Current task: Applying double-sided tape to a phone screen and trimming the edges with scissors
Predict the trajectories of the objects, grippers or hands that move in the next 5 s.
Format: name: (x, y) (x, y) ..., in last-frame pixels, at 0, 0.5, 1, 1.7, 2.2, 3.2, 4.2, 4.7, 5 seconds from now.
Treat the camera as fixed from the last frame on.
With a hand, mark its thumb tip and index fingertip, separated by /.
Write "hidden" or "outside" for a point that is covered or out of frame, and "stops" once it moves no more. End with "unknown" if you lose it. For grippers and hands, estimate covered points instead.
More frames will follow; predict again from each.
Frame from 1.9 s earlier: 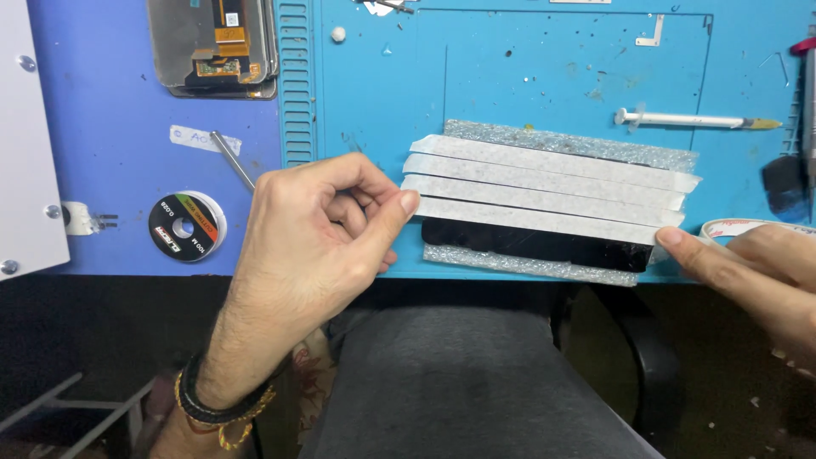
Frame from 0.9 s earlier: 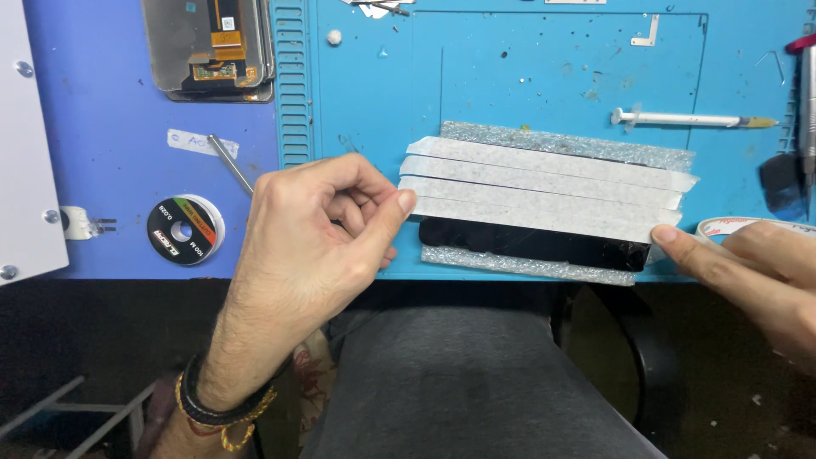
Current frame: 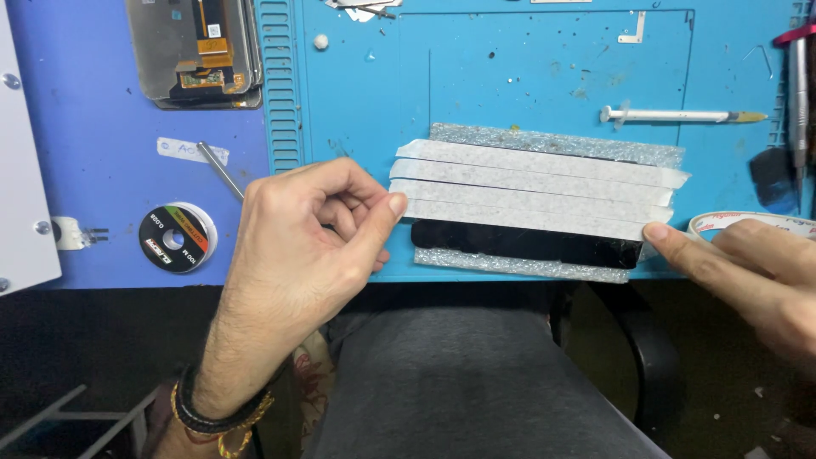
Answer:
roll of double-sided tape: (752, 229) (750, 231) (755, 232) (767, 240) (802, 248) (808, 264) (653, 357) (639, 338) (721, 283)
left hand: (404, 200)/(382, 229) (405, 199)/(383, 225) (342, 180)/(340, 168) (578, 352)/(535, 205) (685, 260)/(720, 195) (696, 233)/(690, 234) (590, 363)/(593, 355) (457, 299)/(442, 314) (411, 242)/(394, 260)
right hand: (721, 270)/(654, 217) (719, 265)/(653, 211) (744, 248)/(650, 200) (716, 269)/(649, 205) (679, 268)/(708, 245) (705, 246)/(724, 290) (599, 406)/(583, 339) (595, 410)/(565, 353) (701, 373)/(655, 285)

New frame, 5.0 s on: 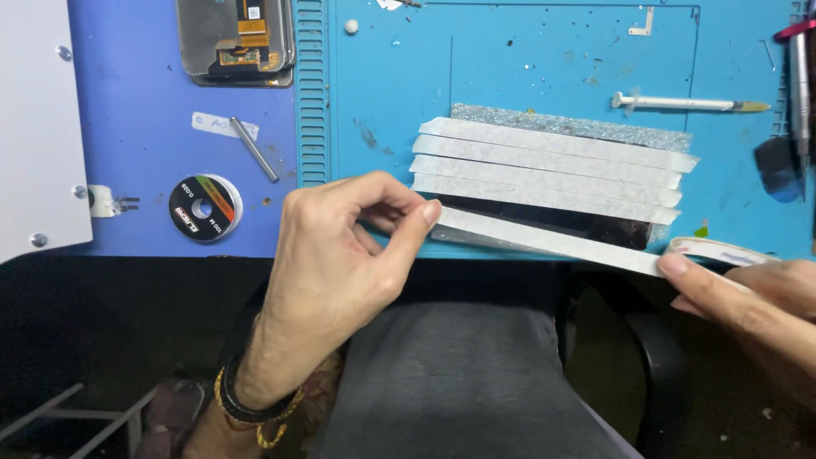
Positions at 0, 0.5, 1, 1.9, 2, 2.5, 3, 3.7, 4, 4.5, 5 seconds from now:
roll of double-sided tape: (729, 260) (762, 240) (755, 236) (753, 235) (753, 235) (753, 237) (755, 238) (757, 240) (756, 241) (763, 241) (766, 244)
left hand: (434, 207)/(417, 225) (413, 190)/(397, 217) (413, 191)/(397, 217) (413, 189)/(396, 216) (413, 189)/(396, 215) (413, 190)/(397, 214) (414, 191)/(398, 215) (405, 193)/(399, 213) (379, 183)/(376, 181) (519, 297)/(473, 194) (522, 278)/(455, 202)
right hand: (711, 350)/(665, 262) (719, 291)/(688, 266) (718, 282)/(673, 222) (722, 277)/(664, 218) (722, 280)/(664, 219) (725, 272)/(661, 219) (719, 268)/(660, 215) (729, 262)/(659, 208) (736, 260)/(654, 207) (741, 260)/(660, 208) (730, 267)/(662, 207)

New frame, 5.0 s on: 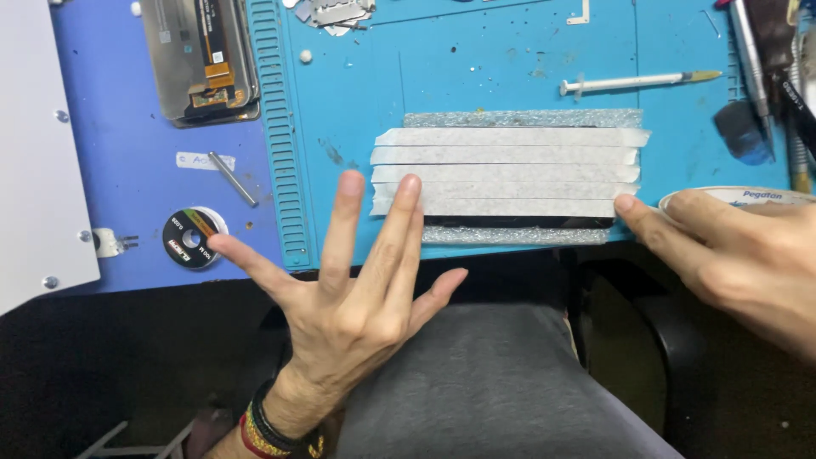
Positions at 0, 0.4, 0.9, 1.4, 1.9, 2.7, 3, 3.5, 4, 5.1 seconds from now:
roll of double-sided tape: (739, 208) (737, 215) (752, 216) (765, 221) (675, 319) (575, 334) (656, 273) (732, 223) (723, 220) (743, 225)
left hand: (483, 268)/(413, 203) (650, 312)/(625, 186) (635, 200)/(645, 186) (631, 196)/(626, 197) (600, 190)/(666, 149) (500, 323)/(494, 333) (398, 243)/(392, 261) (368, 224)/(364, 240) (373, 218)/(360, 242) (374, 218)/(369, 235)
right hand: (709, 236)/(631, 185) (680, 236)/(634, 192) (647, 214)/(694, 239) (669, 211)/(680, 232) (613, 347)/(602, 310) (542, 382)/(514, 333) (627, 340)/(580, 272) (706, 286)/(670, 234) (678, 279)/(641, 230) (696, 280)/(641, 221)

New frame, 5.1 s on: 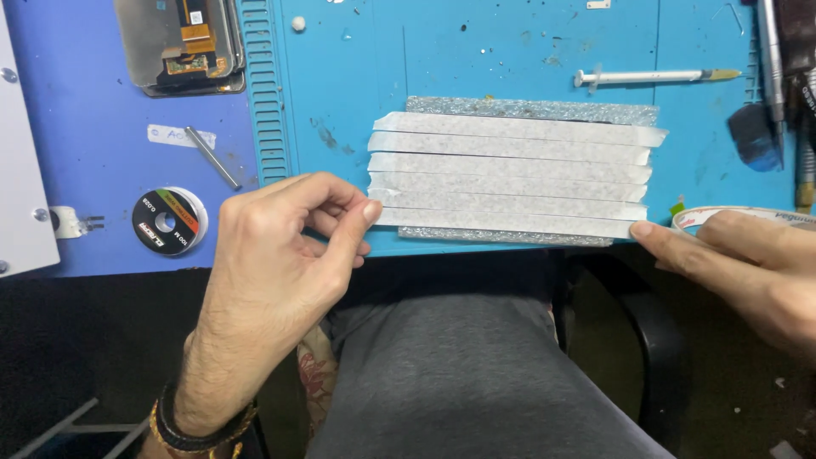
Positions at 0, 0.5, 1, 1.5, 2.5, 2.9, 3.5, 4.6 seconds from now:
roll of double-sided tape: (747, 227) (746, 225) (744, 226) (744, 225) (737, 225) (735, 225) (745, 232) (761, 315)
left hand: (371, 204)/(365, 222) (370, 205)/(366, 223) (371, 205)/(363, 227) (372, 207)/(363, 228) (317, 189)/(313, 183) (587, 337)/(575, 208) (665, 389)/(645, 222) (667, 213)/(671, 222)
right hand: (694, 280)/(644, 218) (702, 271)/(648, 216) (697, 271)/(645, 218) (702, 266)/(649, 213) (709, 260)/(634, 211) (695, 263)/(632, 209) (663, 274)/(650, 215) (680, 309)/(649, 300)

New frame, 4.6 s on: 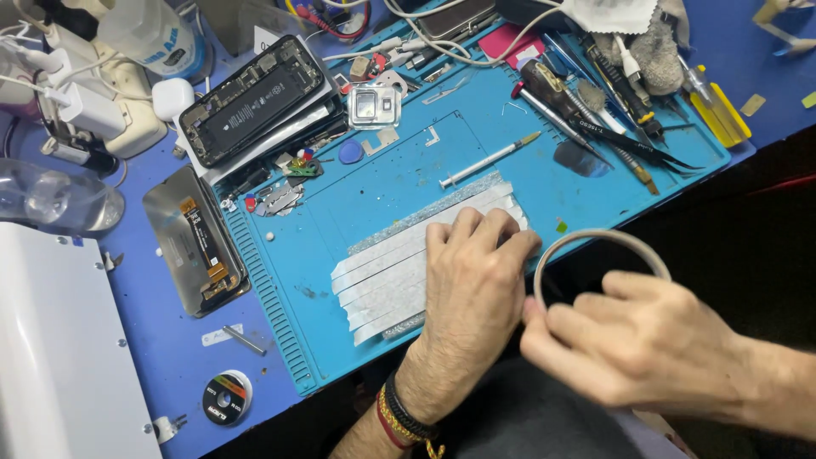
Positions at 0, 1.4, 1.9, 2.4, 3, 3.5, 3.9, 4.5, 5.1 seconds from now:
phone screen covered with white tape strips: (431, 264) (431, 264) (433, 257) (427, 265) (441, 268) (477, 354) (235, 372) (304, 321) (342, 330)
left hand: (523, 243)/(530, 247) (457, 274)/(428, 225) (479, 279)/(433, 196) (474, 283)/(428, 239) (468, 289)/(453, 246) (508, 309)/(497, 347) (284, 356)/(297, 346) (300, 311)/(321, 294) (343, 324)/(348, 272)

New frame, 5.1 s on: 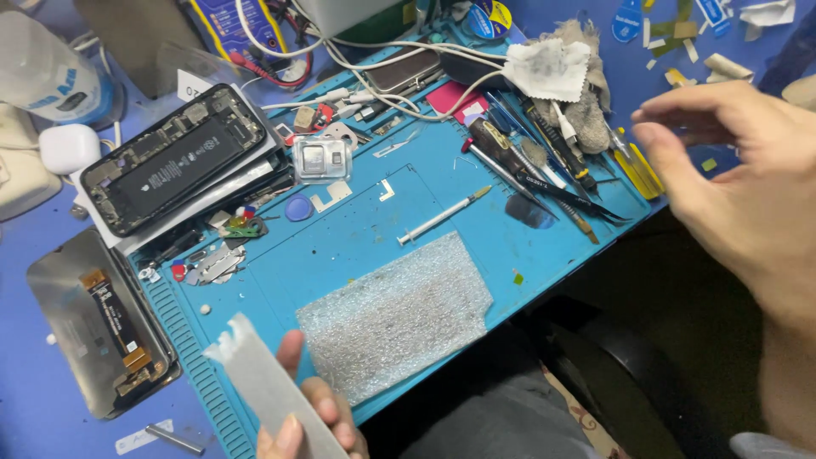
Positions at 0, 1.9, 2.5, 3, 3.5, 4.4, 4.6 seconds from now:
phone screen covered with white tape strips: (291, 412) (226, 363) (308, 404) (301, 398) (299, 402) (318, 413) (325, 406)
white wipe and grey rag bundle: (561, 82) (561, 82) (547, 75) (522, 45) (499, 17) (500, 30) (500, 30)
left hand: (294, 418)/(296, 348) (226, 374)/(241, 361) (307, 400)/(341, 407) (311, 407)/(345, 417) (312, 403)/(348, 414) (309, 389)/(323, 389) (312, 374)/(306, 328)
right hand: (646, 118)/(651, 105) outside/(812, 289) (520, 120)/(534, 38) unknown

